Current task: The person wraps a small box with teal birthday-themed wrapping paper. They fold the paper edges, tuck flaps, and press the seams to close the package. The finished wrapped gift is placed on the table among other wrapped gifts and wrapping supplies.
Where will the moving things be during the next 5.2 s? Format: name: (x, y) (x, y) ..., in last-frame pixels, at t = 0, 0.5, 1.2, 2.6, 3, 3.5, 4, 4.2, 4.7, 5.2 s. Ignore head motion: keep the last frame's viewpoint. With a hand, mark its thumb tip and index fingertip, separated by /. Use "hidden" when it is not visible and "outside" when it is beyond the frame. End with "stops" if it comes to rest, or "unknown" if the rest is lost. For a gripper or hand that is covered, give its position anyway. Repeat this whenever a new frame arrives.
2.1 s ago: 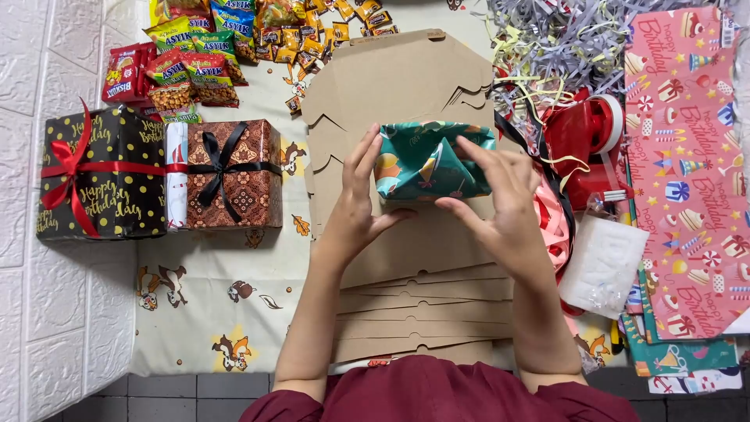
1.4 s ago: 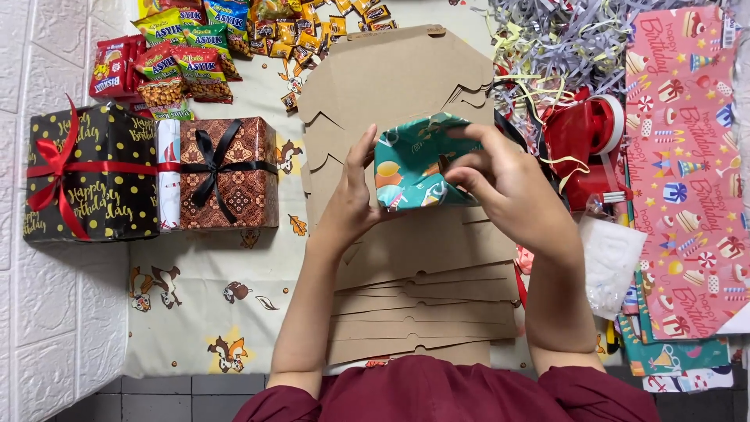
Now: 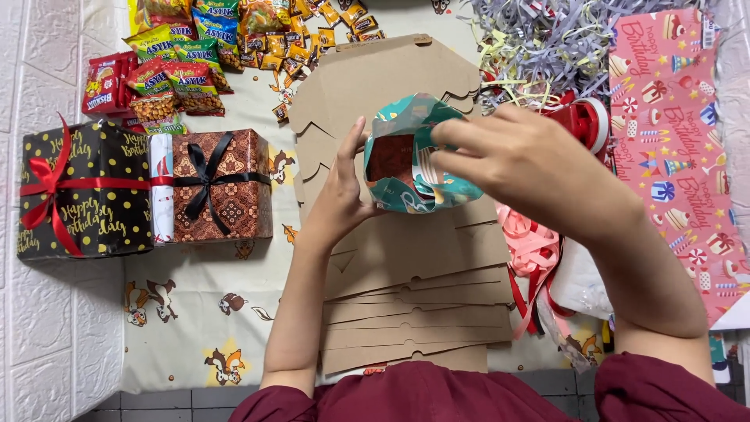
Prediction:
small box in teal birthday wrapping paper: (420, 161) (421, 163) (431, 164) (426, 148) (420, 143) (428, 150) (432, 141) (428, 133) (427, 141) (442, 142)
left hand: (393, 200)/(359, 125) (397, 202)/(363, 125) (392, 200)/(361, 122) (397, 195)/(359, 116) (395, 192)/(359, 110) (406, 206)/(361, 121) (399, 227)/(352, 170) (426, 211)/(404, 170) (388, 166)/(402, 187) (410, 226)/(337, 95)
right hand: (466, 157)/(441, 161) (446, 154)/(421, 152) (546, 117)/(523, 133) (382, 193)/(394, 187) (367, 182)/(392, 186) (577, 147)/(566, 115) (568, 167)/(556, 171) (443, 194)/(413, 158) (500, 166)/(458, 183) (491, 169)/(479, 177)

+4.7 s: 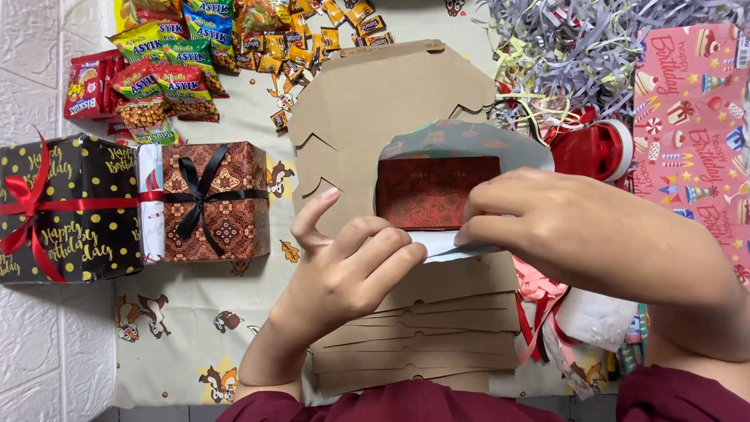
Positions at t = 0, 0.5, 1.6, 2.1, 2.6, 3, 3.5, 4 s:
small box in teal birthday wrapping paper: (441, 190) (457, 193) (464, 238) (444, 231) (439, 209) (432, 196) (427, 189) (438, 184)
left hand: (398, 230)/(412, 251) (418, 283)/(342, 145) (474, 167)/(480, 125) (414, 159)/(402, 163) (392, 155)/(384, 156) (302, 195)/(321, 157) (412, 241)/(366, 157) (418, 238)/(357, 136)
right hand: (521, 225)/(474, 243) (514, 237)/(499, 244) (489, 226)/(487, 173) (460, 169)/(458, 152) (473, 136)/(463, 136) (576, 185)/(543, 140) (430, 184)/(398, 95) (408, 112)/(415, 101)

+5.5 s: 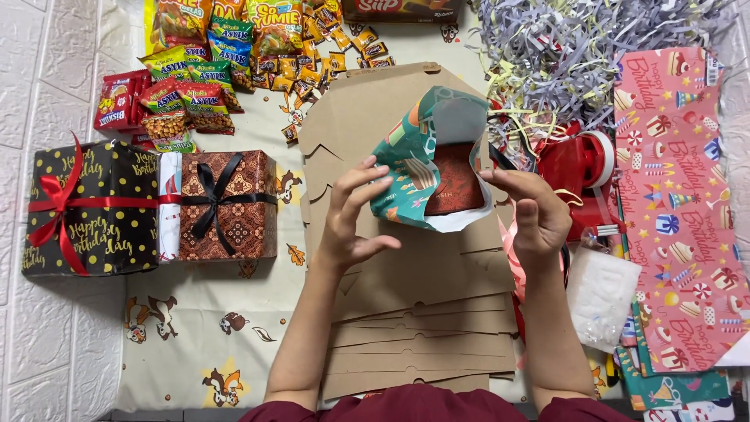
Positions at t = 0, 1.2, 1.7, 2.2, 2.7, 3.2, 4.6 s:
left hand: (402, 249)/(389, 181) (412, 218)/(422, 205) (442, 239)/(424, 182) (447, 215)/(439, 217) (450, 223)/(439, 221) (419, 228)/(434, 219) (448, 151)/(442, 123)
right hand: (530, 203)/(498, 175) (438, 222)/(447, 196) (431, 223)/(433, 202) (467, 212)/(474, 196) (457, 210)/(462, 201) (458, 164)/(467, 120) (438, 143)/(450, 104)

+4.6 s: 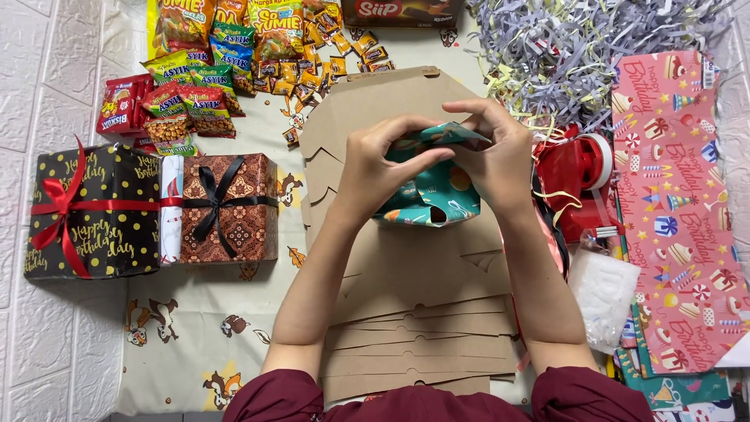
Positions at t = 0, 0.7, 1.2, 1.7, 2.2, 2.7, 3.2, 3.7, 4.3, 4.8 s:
left hand: (447, 151)/(441, 125) (428, 119)/(433, 116) (425, 120)/(433, 114) (431, 125)/(441, 119) (438, 115)/(435, 111) (443, 134)/(436, 102) (426, 143)/(431, 129) (433, 136)/(426, 138) (436, 139)/(435, 135) (428, 146)/(432, 134)
right hand: (437, 145)/(449, 106) (453, 138)/(462, 121) (449, 149)/(451, 133) (441, 127)/(447, 111) (447, 137)/(453, 122) (457, 134)/(460, 123) (435, 127)/(438, 119) (416, 130)/(427, 123) (457, 107)/(441, 100) (420, 122)/(432, 125)

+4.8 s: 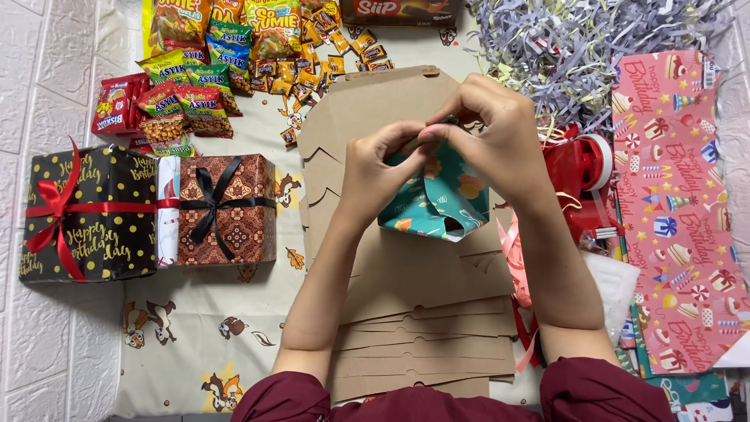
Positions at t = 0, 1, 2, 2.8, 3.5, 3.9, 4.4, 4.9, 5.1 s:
left hand: (429, 149)/(433, 138) (402, 155)/(396, 115) (414, 230)/(417, 218) (430, 213)/(422, 213) (407, 229)/(396, 197) (401, 218)/(382, 210) (439, 225)/(431, 183) (440, 209)/(442, 198) (442, 211)/(446, 200)
right hand: (421, 126)/(434, 128) (514, 171)/(486, 135) (457, 222)/(470, 215) (470, 220)/(478, 217) (459, 213)/(466, 220) (461, 209)/(468, 220) (461, 222)/(469, 229) (458, 233)/(468, 216) (450, 220)/(457, 200)

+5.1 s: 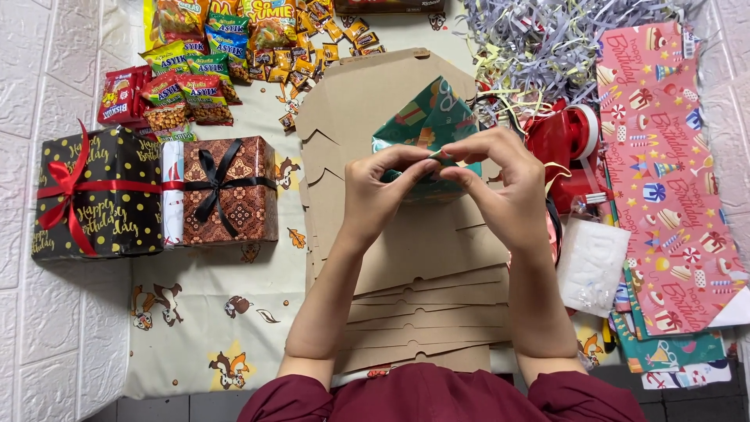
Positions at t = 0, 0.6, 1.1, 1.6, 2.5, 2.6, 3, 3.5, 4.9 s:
left hand: (432, 163)/(436, 152) (436, 162)/(439, 155) (433, 165)/(419, 124) (431, 168)/(426, 143) (427, 151)/(425, 152) (427, 152)/(423, 152) (414, 147)/(416, 145) (415, 138)/(394, 121) (414, 136)/(392, 103)
right hand: (439, 166)/(445, 147) (438, 142)/(440, 142) (445, 137)/(440, 133) (441, 157)/(436, 146) (437, 157)/(439, 138) (438, 155)/(439, 145) (435, 143)/(437, 140) (447, 144)/(457, 156) (410, 182)/(411, 160)

